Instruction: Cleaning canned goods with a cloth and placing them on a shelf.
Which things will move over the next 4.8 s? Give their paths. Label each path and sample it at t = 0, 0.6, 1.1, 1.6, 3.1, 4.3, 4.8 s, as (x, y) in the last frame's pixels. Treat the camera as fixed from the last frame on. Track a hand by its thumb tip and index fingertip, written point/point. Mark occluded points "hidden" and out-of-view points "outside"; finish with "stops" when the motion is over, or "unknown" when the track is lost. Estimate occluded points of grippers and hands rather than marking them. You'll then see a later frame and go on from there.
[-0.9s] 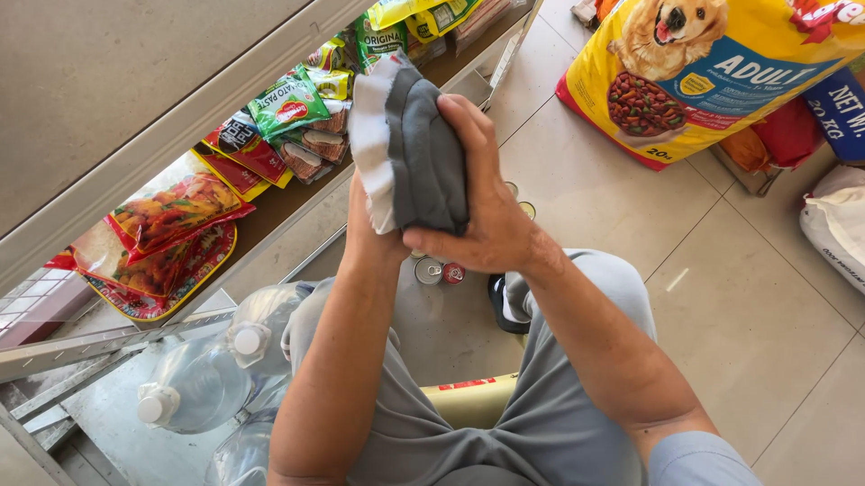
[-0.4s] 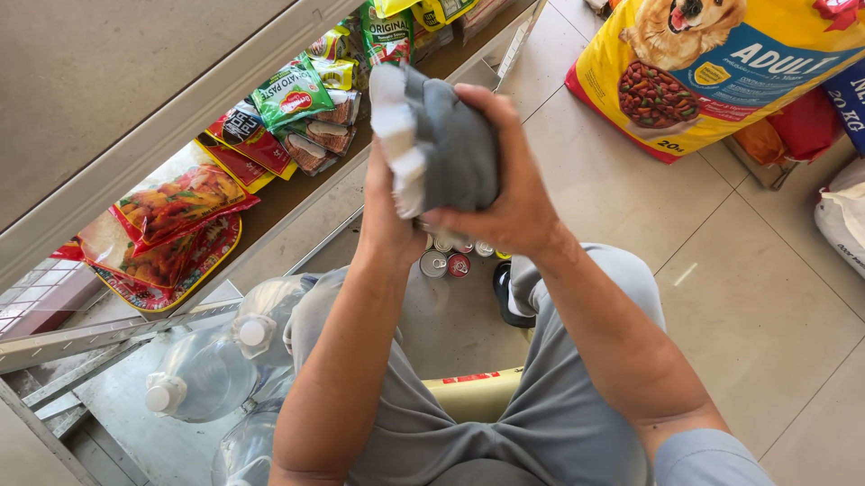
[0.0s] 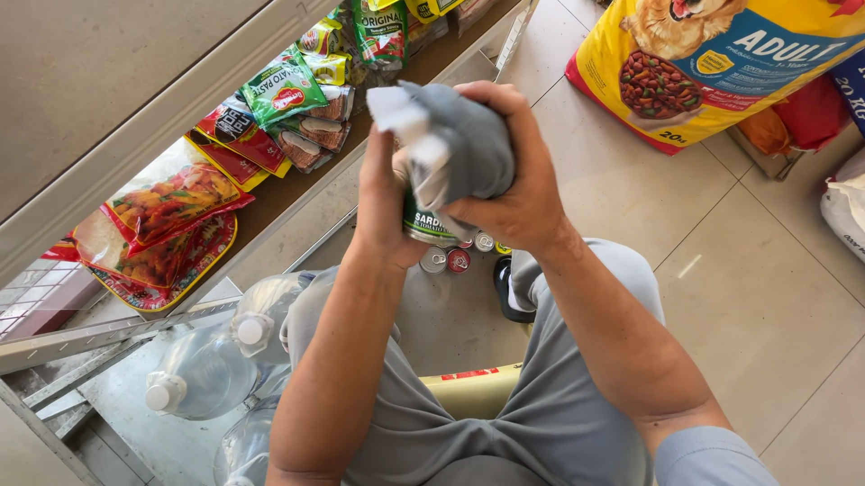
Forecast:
gray and white cloth: (450, 140) (455, 130) (457, 128) (486, 102) (431, 135) (421, 160) (444, 149)
green 555 sardine can: (432, 213) (431, 185) (430, 164) (455, 175) hidden hidden hidden
left hand: (383, 122)/(464, 126) (444, 155)/(441, 123) (357, 120)/(452, 112) (432, 131)/(461, 129) (408, 135)/(433, 114) (396, 120)/(442, 136) (413, 124)/(434, 137)
right hand: (434, 207)/(464, 95) (450, 176)/(477, 94) (443, 197)/(470, 89) (464, 162)/(511, 72) (428, 242)/(463, 92) (399, 238)/(463, 103) (416, 235)/(467, 99)

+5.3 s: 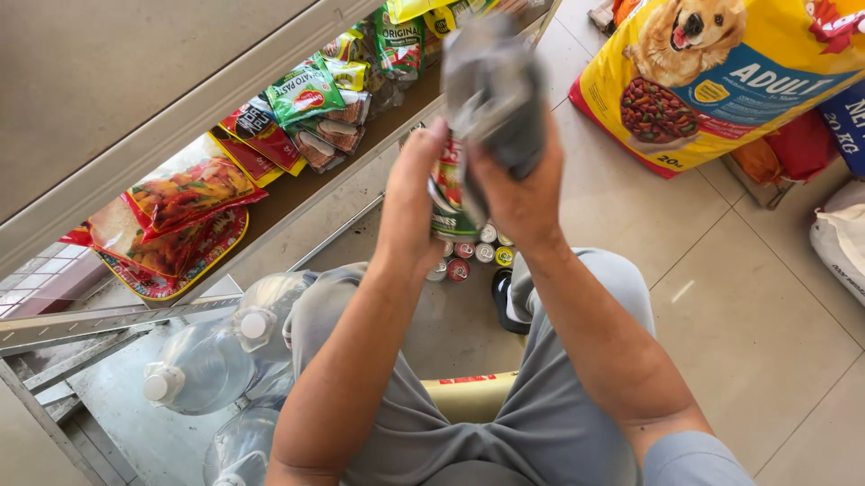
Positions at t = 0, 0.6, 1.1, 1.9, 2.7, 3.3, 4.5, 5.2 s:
gray and white cloth: (495, 97) (458, 132) (440, 151) (525, 85) (436, 211) (612, 124) (424, 243) (535, 119)
green 555 sardine can: (453, 192) (425, 148) (441, 161) (468, 181) (454, 140) (439, 164) (406, 152) (359, 159)
left hand: (432, 133)/(454, 143) (373, 123)/(434, 129) (379, 108)/(429, 119) (515, 187)/(475, 134) (466, 187)/(442, 116) (474, 166)/(421, 119) (415, 174)/(385, 120) (336, 135)/(349, 127)
right hand: (470, 150)/(503, 85) (438, 208)/(481, 110) (406, 242)/(473, 114) (498, 148)/(523, 99) (455, 250)/(450, 159) (561, 195)/(551, 164) (413, 284)/(428, 193) (520, 186)/(491, 159)

